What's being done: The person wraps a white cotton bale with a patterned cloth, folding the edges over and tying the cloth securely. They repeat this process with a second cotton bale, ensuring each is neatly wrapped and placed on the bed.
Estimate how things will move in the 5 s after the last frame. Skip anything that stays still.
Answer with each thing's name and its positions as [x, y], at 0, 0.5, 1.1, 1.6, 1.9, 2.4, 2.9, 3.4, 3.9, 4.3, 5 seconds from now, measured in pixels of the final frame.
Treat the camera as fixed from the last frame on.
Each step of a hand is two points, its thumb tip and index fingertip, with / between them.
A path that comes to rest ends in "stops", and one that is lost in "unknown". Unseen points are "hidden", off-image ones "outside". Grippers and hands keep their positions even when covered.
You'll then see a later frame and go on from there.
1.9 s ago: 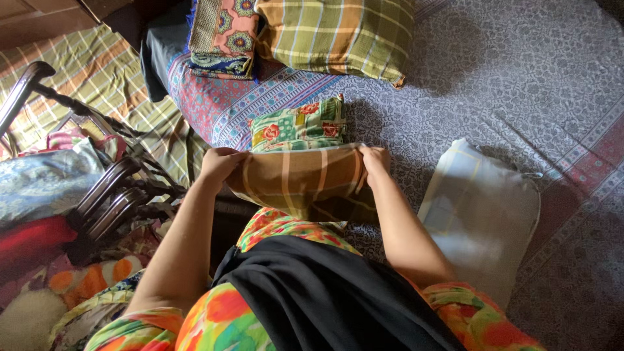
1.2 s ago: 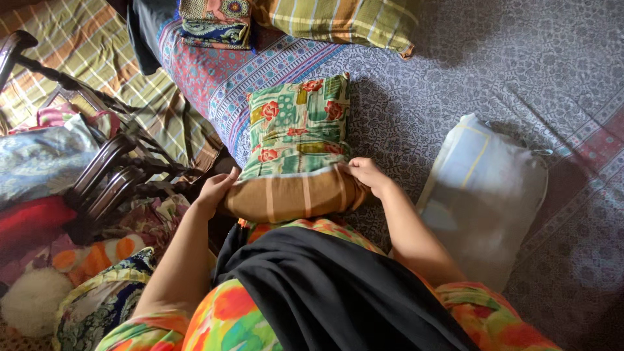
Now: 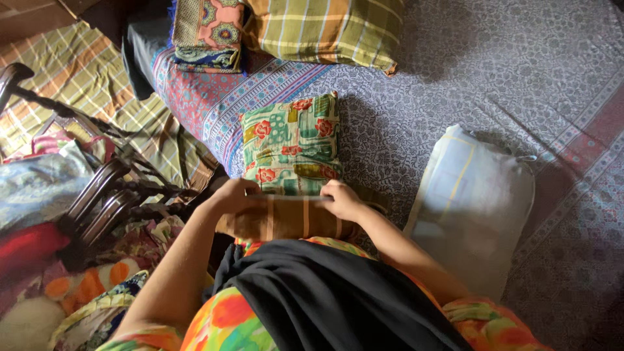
olive and orange plaid pillowcase: [291, 218] [290, 222] [287, 201] [287, 203] [295, 217] [286, 213] [289, 216] [290, 204] [293, 196] [325, 164] [302, 193]
green pillow with red roses: [291, 149] [291, 149] [291, 149] [291, 149] [291, 149] [291, 149] [291, 149] [291, 149] [297, 129] [329, 74] [315, 116]
left hand: [262, 203]/[255, 195] [265, 188]/[263, 181] [265, 193]/[263, 187] [267, 201]/[268, 193] [271, 197]/[266, 191] [258, 189]/[254, 186] [250, 196]/[239, 202] [248, 181]/[239, 181] [251, 184]/[244, 186] [283, 177]/[284, 174] [268, 154]/[279, 162]
right hand: [318, 204]/[323, 199] [275, 210]/[259, 214] [183, 299]/[177, 297] [185, 277]/[195, 325] [274, 189]/[270, 182] [328, 206]/[335, 202] [347, 211]/[348, 209] [348, 180]/[353, 186] [339, 159]/[337, 165] [337, 89]/[345, 98] [275, 159]/[274, 155]

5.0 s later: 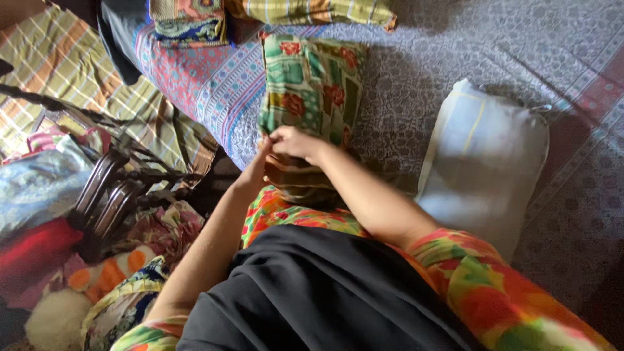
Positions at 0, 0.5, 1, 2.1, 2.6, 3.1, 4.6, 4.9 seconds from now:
olive and orange plaid pillowcase: [304, 181] [302, 187] [298, 198] [281, 183] [289, 183] [298, 169] [289, 174] [286, 173]
green pillow with red roses: [310, 99] [323, 101] [323, 101] [323, 101] [323, 101] [323, 101] [327, 90] [322, 83]
left hand: [264, 144]/[277, 150] [260, 169]/[256, 157] [257, 171]/[263, 156] [256, 168]/[262, 144] [267, 155]/[259, 135] [254, 132]/[256, 128] [241, 132]/[241, 131] [256, 132]/[248, 139]
right hand: [273, 148]/[272, 142] [341, 198]/[345, 186] [330, 227]/[353, 242] [306, 211]/[307, 206] [335, 194]/[342, 198] [349, 153]/[353, 161] [361, 162]/[359, 161] [345, 146]/[351, 154]

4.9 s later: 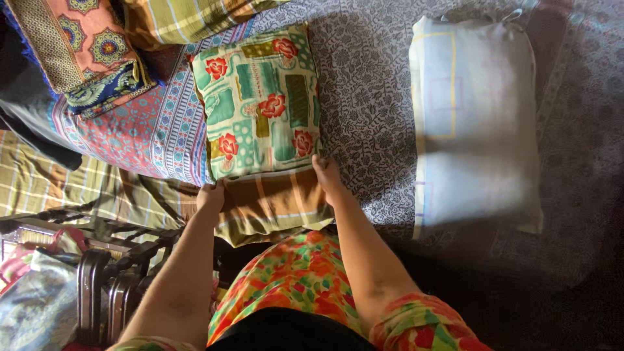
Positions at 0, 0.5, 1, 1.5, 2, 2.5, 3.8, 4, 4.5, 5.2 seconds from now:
olive and orange plaid pillowcase: [271, 206] [269, 188] [272, 157] [289, 184] [298, 195] [283, 186] [244, 147] [227, 104] [244, 157] [238, 159]
green pillow with red roses: [260, 107] [253, 106] hidden hidden hidden hidden [287, 225] [281, 210] [281, 211] [269, 223]
left hand: [222, 180]/[218, 190] [196, 163]/[196, 167] [178, 149]/[190, 136] [238, 195]/[236, 175] [231, 253]/[183, 218] [231, 194]/[189, 179] [220, 191]/[166, 181] [222, 198]/[163, 188] [196, 189]/[181, 183] [223, 200]/[199, 192]
right hand: [314, 155]/[323, 156] [301, 113]/[301, 118] [360, 49]/[345, 61] [340, 116]/[337, 125] [346, 118]/[348, 126] [321, 121]/[326, 106] [239, 60]/[222, 59] outside [257, 106]/[262, 106] [276, 164]/[264, 160]

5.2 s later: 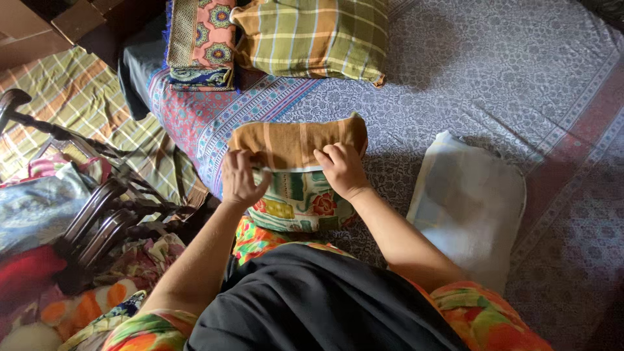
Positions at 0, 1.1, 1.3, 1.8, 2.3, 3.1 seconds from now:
olive and orange plaid pillowcase: [295, 144] [297, 162] [296, 164] [300, 172] [289, 137] [304, 97]
green pillow with red roses: [297, 195] [302, 209] [302, 210] [306, 217] [300, 184] [310, 175]
left hand: [264, 169]/[250, 154] [250, 187]/[253, 184] [250, 193]/[253, 187] [258, 216]/[258, 201] [283, 215]/[253, 173] [282, 109]/[280, 107]
right hand: [321, 160]/[317, 151] [358, 187]/[356, 186] [357, 191]/[353, 188] [357, 207]/[356, 198] [330, 209]/[345, 161] [356, 127]/[359, 136]

